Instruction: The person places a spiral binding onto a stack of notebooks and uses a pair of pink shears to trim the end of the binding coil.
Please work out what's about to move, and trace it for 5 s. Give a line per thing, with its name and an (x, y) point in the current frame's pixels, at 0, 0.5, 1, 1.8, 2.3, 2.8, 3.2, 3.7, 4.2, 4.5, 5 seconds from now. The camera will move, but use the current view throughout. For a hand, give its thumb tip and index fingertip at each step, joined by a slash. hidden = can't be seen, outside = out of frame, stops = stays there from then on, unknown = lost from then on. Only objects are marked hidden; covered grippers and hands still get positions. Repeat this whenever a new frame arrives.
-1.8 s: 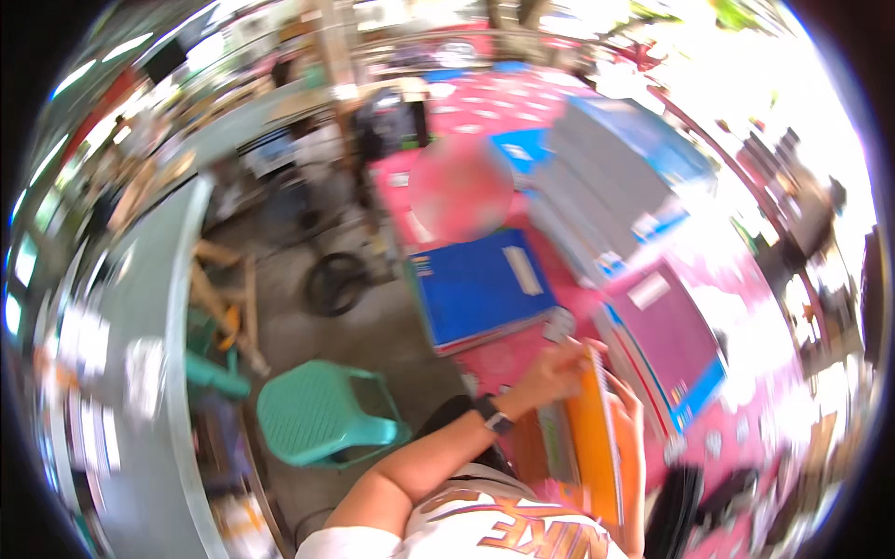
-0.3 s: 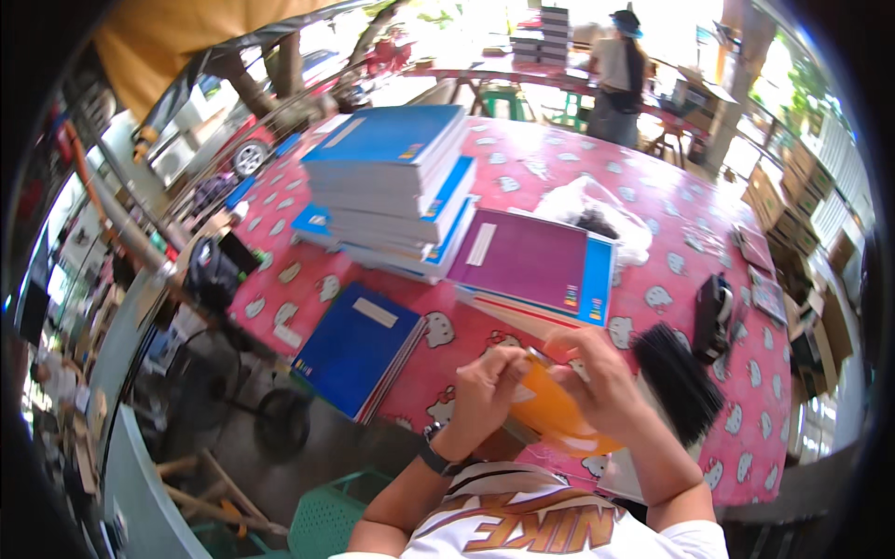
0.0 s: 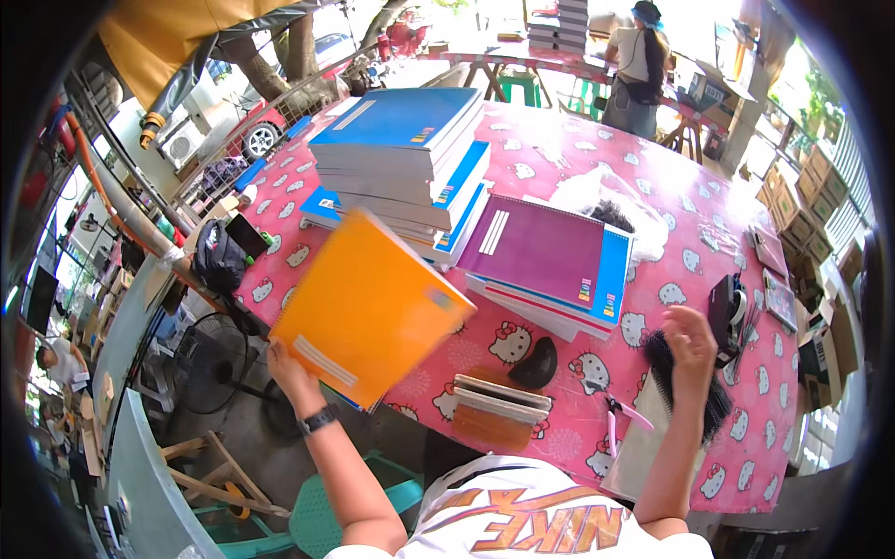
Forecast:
orange spiral notebook: (371, 307) (358, 321) (393, 323) stops
loose blue notebook cover: (610, 275) (610, 275) (610, 275) (610, 275) (610, 275) (610, 275) (610, 275) (610, 275) (610, 275) (610, 275) (618, 252)
left hand: (271, 337)/(284, 329) (303, 343)/(283, 344) (519, 376)/(511, 370) (714, 356)/(725, 367) (662, 296)/(694, 299) (677, 328)/(692, 348) (670, 285)/(695, 332) (607, 193)/(660, 214) (556, 318)/(568, 278) (548, 308)/(566, 279) (559, 280)/(561, 266)
right hand: (669, 324)/(673, 310) (605, 344)/(602, 330) (617, 343)/(633, 316) (624, 407)/(719, 358) (612, 408)/(692, 346) (622, 394)/(693, 323) (591, 394)/(656, 324) (618, 393)/(658, 347) (806, 396)/(830, 375) (806, 422)/(826, 400) (696, 376)/(693, 377)

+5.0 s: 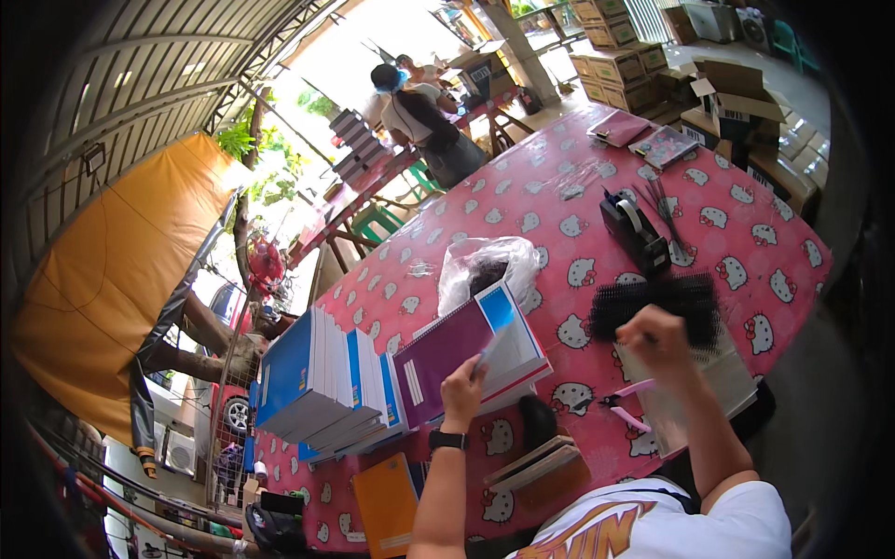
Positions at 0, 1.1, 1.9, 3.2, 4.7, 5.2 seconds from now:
purple notebook: (445, 361) (475, 367) stops
loose blue notebook cover: (495, 310) (541, 344) stops
left hand: (484, 367)/(477, 355) (542, 393)/(527, 363) (699, 444)/(713, 354) (684, 442)/(681, 354) (636, 452)/(634, 392) (477, 516)/(458, 504)
right hand: (625, 333)/(627, 334) (645, 323)/(654, 298) (749, 346)/(821, 256) (737, 357)/(800, 234) (636, 316)/(656, 239) (523, 354)/(527, 327)

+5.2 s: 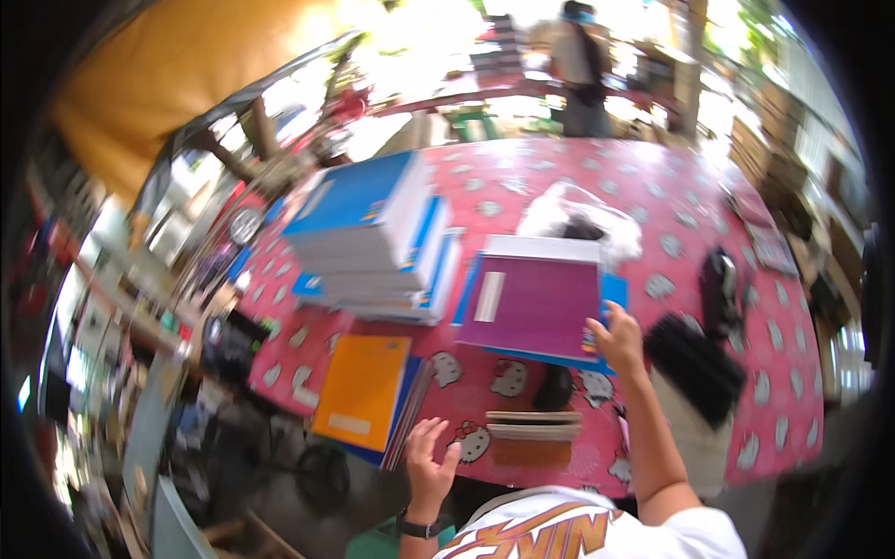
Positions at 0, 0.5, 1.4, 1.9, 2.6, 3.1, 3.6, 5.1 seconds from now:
purple notebook: (531, 305) (531, 305) (531, 305) (558, 288) (541, 363) (556, 387) (538, 391) (570, 440)
left hand: (462, 446)/(452, 424) (522, 455)/(515, 435) (524, 415)/(512, 392) (497, 362)/(436, 333) (477, 389)/(464, 358) (491, 401)/(484, 379) (478, 397)/(477, 385) (686, 471)/(703, 439)
right hand: (592, 323)/(609, 303) (547, 305)/(564, 278) (509, 318)/(521, 275) (598, 320)/(616, 271) (608, 418)/(609, 401) (607, 432)/(610, 427) (592, 434)/(591, 426) (701, 455)/(771, 404)

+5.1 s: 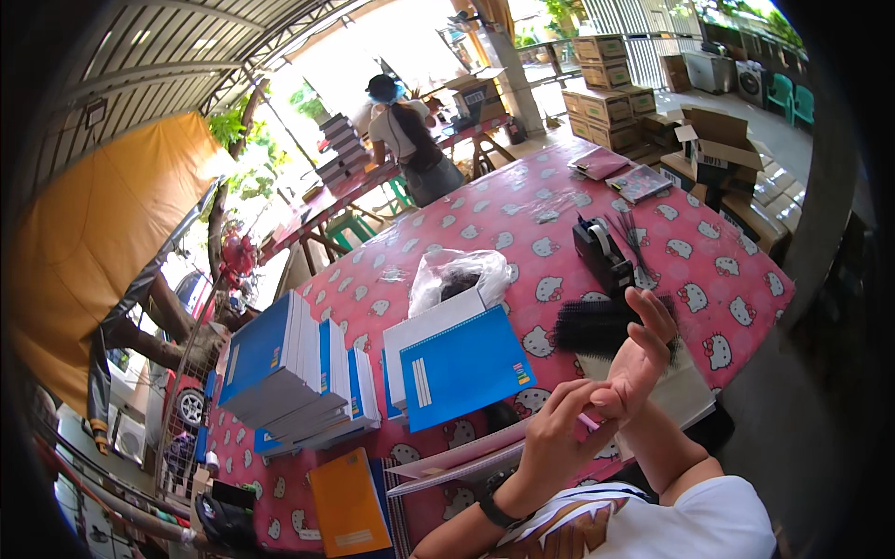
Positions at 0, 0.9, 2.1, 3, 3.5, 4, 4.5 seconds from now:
purple notebook: (468, 458) (468, 458) (458, 459) (450, 461) (445, 456) stops
black spiral binding coil: hidden hidden hidden hidden hidden (585, 333) (554, 411)
left hand: (616, 419)/(605, 387) (600, 441)/(582, 398) (371, 464)/(377, 456) (480, 460)/(419, 443) (523, 427)/(497, 407) (523, 414)/(504, 409) (507, 433)/(504, 429)
right hand: (592, 404)/(632, 321) (578, 390)/(607, 317) (594, 357)/(592, 345) (599, 354)/(598, 350) (602, 359)/(601, 353) (586, 349)/(568, 325) (544, 417)/(530, 410)

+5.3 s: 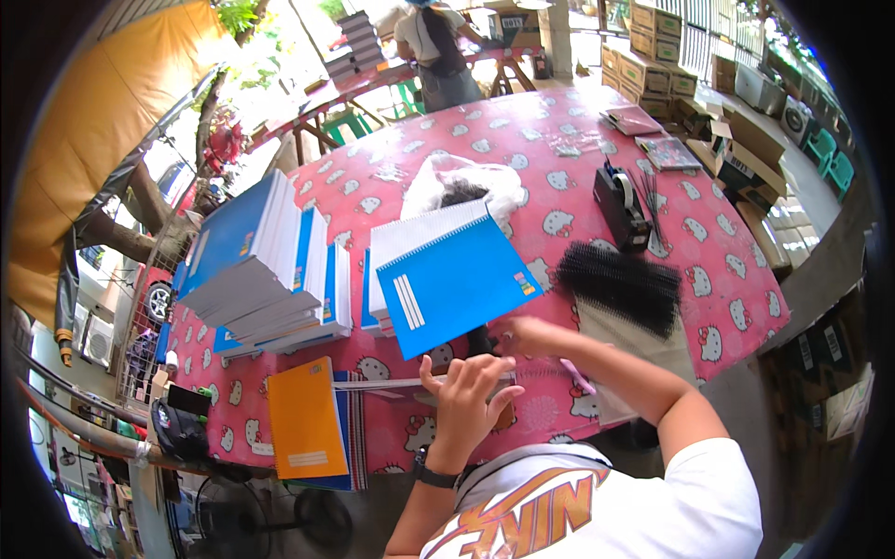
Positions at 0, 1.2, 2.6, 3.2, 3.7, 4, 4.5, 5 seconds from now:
purple notebook: (420, 389) (424, 381) (424, 376) (422, 378) (425, 379) (423, 383) (441, 380) (437, 384)
black rounded hand tool: (481, 341) (489, 357) (543, 346) (521, 338) (506, 335) (500, 341) (496, 360) (480, 372)
left hand: (521, 376)/(515, 372) (507, 376)/(505, 369) (492, 376)/(477, 369) (495, 380)/(477, 377) (488, 376)/(465, 370) (474, 385)/(455, 382) (480, 384)/(451, 380) (477, 386)/(428, 351)
right hand: (503, 348)/(499, 333) (505, 371)/(496, 364) (578, 339)/(524, 352) (531, 354)/(512, 345) (518, 350)/(503, 340) (524, 357)/(499, 353) (514, 369)/(490, 356) (486, 370)/(469, 357)

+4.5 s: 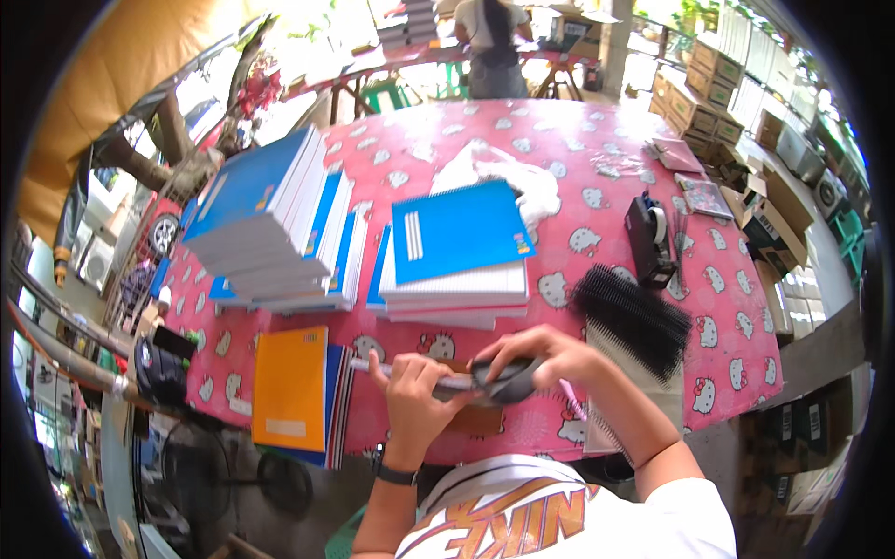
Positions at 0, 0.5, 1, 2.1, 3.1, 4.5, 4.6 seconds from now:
purple notebook: (436, 379) (432, 382) (422, 386) (460, 375) (483, 383) (235, 410) (230, 410)
black spiral binding coil: (552, 394) (543, 398) (519, 395) (483, 360) (496, 368) (264, 396) (268, 397)
black rounded hand tool: (506, 379) (469, 381) (451, 381) (427, 327) hidden (481, 364) (481, 364)
left hand: (474, 390)/(447, 381) (471, 391)/(429, 347) (443, 389)/(373, 340) (377, 359)/(361, 336) (471, 373)/(468, 356) (209, 339)/(215, 340) (232, 335)/(236, 335)
right hand: (515, 385)/(492, 365) (485, 379)/(469, 360) (455, 380)/(450, 361) (423, 332)/(420, 327) (490, 395)/(482, 357) (592, 345)/(591, 333) (587, 347)/(585, 334)

